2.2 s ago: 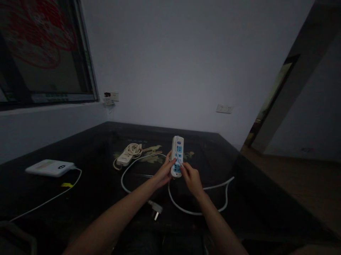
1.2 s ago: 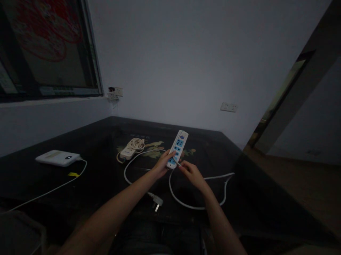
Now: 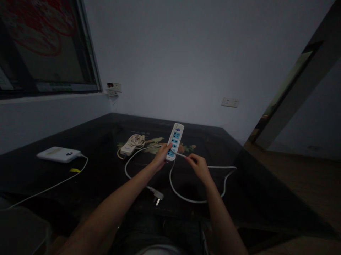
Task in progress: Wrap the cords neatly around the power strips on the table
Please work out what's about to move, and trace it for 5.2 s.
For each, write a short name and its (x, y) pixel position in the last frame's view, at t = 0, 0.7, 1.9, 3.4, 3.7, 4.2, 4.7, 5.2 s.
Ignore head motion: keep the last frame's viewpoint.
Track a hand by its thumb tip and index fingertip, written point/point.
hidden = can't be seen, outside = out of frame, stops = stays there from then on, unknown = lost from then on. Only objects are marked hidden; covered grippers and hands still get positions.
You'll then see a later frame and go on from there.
white power strip with blue sockets and cord: (175, 142) (178, 142) (180, 143) (170, 177) (164, 176) (168, 164) (160, 181) (161, 186)
left hand: (173, 143)/(174, 146) (175, 145)/(176, 146) (179, 149)/(176, 143) (167, 179)/(167, 164) (168, 182)/(160, 161) (172, 175)/(166, 153) (160, 174)/(166, 166) (155, 183)/(168, 173)
right hand: (185, 157)/(187, 163) (189, 154)/(190, 158) (179, 164)/(177, 159) (182, 172)/(180, 171) (182, 173)/(172, 162) (183, 174)/(172, 163) (183, 172)/(180, 173) (188, 171)/(187, 182)

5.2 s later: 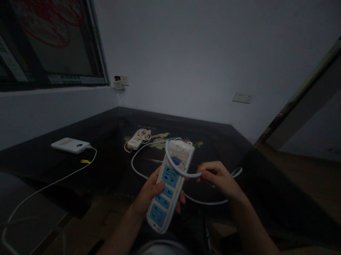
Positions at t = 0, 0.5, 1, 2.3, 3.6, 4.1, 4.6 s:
white power strip with blue sockets and cord: (170, 186) (181, 209) (175, 189) (171, 181) (159, 181) (159, 186) (180, 202)
left hand: (165, 183)/(177, 172) (176, 215)/(190, 200) (179, 193)/(185, 177) (165, 170)/(181, 168) (157, 189)/(170, 186) (150, 189)/(165, 210) (161, 218)/(190, 208)
right hand: (199, 172)/(197, 182) (199, 174)/(198, 171) (181, 159)/(185, 157) (191, 159)/(188, 162) (225, 168)/(219, 179) (208, 167)/(206, 174) (189, 166)/(198, 167)

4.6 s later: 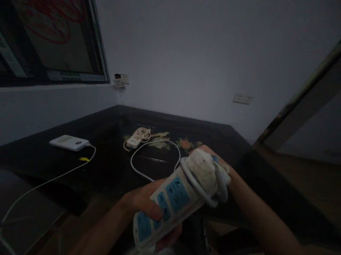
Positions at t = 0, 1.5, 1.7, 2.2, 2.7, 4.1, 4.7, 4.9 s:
white power strip with blue sockets and cord: (178, 199) (171, 169) (172, 171) (165, 175) (163, 185) (175, 187) (165, 156) (159, 149)
left hand: (160, 214)/(188, 205) (174, 173)/(176, 163) (175, 175)/(177, 164) (166, 175)/(173, 173) (151, 186)/(173, 193) (177, 197)/(185, 170) (159, 167)/(164, 146) (155, 160)/(159, 140)
right hand: (188, 165)/(196, 165) (197, 156)/(198, 163) (199, 155)/(198, 162) (192, 158)/(197, 170) (197, 177)/(194, 187) (187, 156)/(192, 156) (198, 169)/(202, 175) (183, 166)/(188, 169)

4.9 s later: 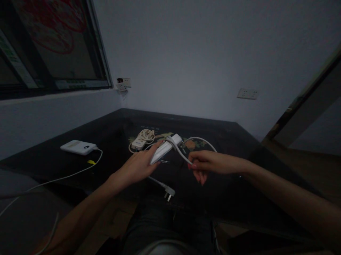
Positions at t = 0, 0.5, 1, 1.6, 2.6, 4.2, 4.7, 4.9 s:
white power strip with blue sockets and cord: (163, 150) (164, 148) (168, 153) (171, 157) (170, 181) (192, 210) (179, 183) (179, 182)
left hand: (159, 162)/(162, 141) (163, 160)/(164, 140) (171, 159)/(171, 144) (174, 164)/(174, 148) (165, 188)/(179, 177) (173, 221)/(202, 203) (178, 196)/(182, 180) (177, 193)/(183, 176)
right hand: (188, 167)/(193, 170) (183, 160)/(188, 161) (192, 157)/(194, 158) (204, 157)/(202, 172) (202, 170)/(199, 177) unknown

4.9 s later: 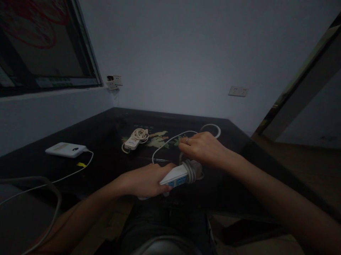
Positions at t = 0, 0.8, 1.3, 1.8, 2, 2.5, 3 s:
white power strip with blue sockets and cord: (172, 178) (171, 166) (168, 156) (165, 164) (165, 165) (158, 167) (154, 154)
left hand: (171, 189)/(177, 173) (168, 176)/(175, 160) (165, 167)/(169, 149) (168, 171)/(169, 158) (168, 168)/(169, 161) (158, 167)/(165, 166) (153, 156)/(166, 156)
right hand: (183, 149)/(183, 151) (190, 152)/(194, 156) (182, 166)/(178, 169) (187, 164)/(186, 170) (182, 161)/(180, 163) (189, 156)/(184, 170) (202, 153)/(198, 162)

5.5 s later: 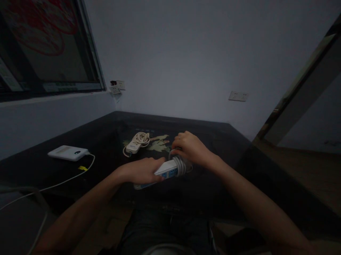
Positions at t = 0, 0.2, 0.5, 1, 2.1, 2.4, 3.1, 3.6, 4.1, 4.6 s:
white power strip with blue sockets and cord: (165, 171) (164, 163) (163, 155) (164, 150) (163, 158) (162, 158) (157, 152) (160, 148) (168, 151) (156, 139)
right hand: (172, 152)/(174, 151) (173, 151)/(175, 150) (175, 152)/(174, 154) (173, 171)/(171, 174) (181, 152)/(178, 157) (180, 150)/(178, 155) (184, 151)/(180, 159) (180, 151)/(179, 158) (169, 164)/(165, 163) (185, 194)/(174, 195)

